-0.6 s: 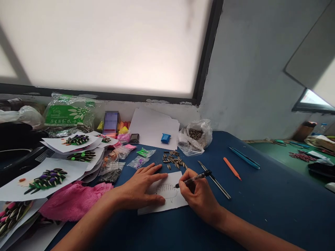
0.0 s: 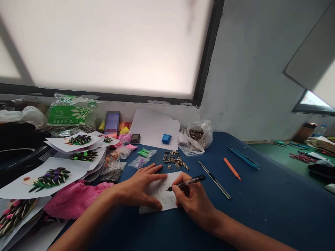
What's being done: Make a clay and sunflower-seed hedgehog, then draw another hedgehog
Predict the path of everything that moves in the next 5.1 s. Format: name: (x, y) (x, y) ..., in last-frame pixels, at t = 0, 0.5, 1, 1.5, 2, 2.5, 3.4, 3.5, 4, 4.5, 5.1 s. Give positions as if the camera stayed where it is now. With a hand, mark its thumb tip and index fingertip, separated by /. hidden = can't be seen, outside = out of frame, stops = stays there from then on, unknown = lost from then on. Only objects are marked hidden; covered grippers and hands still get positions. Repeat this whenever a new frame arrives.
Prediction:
black marker pen: (187, 183) (181, 186) (180, 186) (180, 186) (183, 184) (182, 185) (186, 182) stops

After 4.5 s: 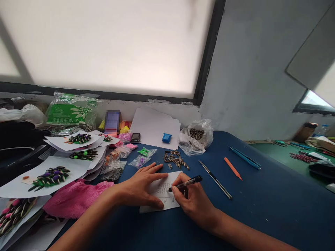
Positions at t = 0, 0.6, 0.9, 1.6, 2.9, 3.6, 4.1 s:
black marker pen: (185, 183) (187, 182) (186, 182) (187, 183) (189, 182) stops
right hand: (172, 187)/(174, 192) (175, 185)/(177, 189) (174, 185)/(176, 190) (174, 186)/(177, 191) (177, 186)/(180, 191) (179, 185)/(181, 189) (179, 184)/(181, 189)

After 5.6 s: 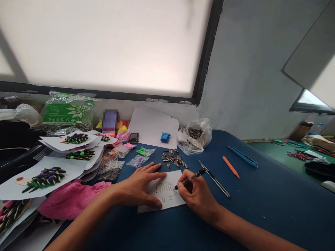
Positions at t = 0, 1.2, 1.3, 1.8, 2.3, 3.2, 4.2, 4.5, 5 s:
black marker pen: (191, 179) (192, 177) (192, 177) (192, 177) (192, 179) (192, 184) (180, 186) stops
right hand: (179, 183)/(181, 188) (181, 182)/(184, 186) (180, 182)/(183, 187) (180, 183)/(183, 187) (180, 184)/(184, 188) (177, 185)/(179, 191) (166, 190)/(167, 194) stops

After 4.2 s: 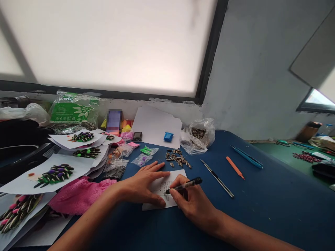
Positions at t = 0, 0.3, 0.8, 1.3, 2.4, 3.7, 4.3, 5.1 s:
right hand: (170, 189)/(172, 193) (170, 190)/(173, 193) (170, 191)/(172, 193) (172, 187)/(173, 192) (172, 189)/(174, 193) (176, 185)/(177, 189) (174, 185)/(176, 191) (174, 187)/(176, 192)

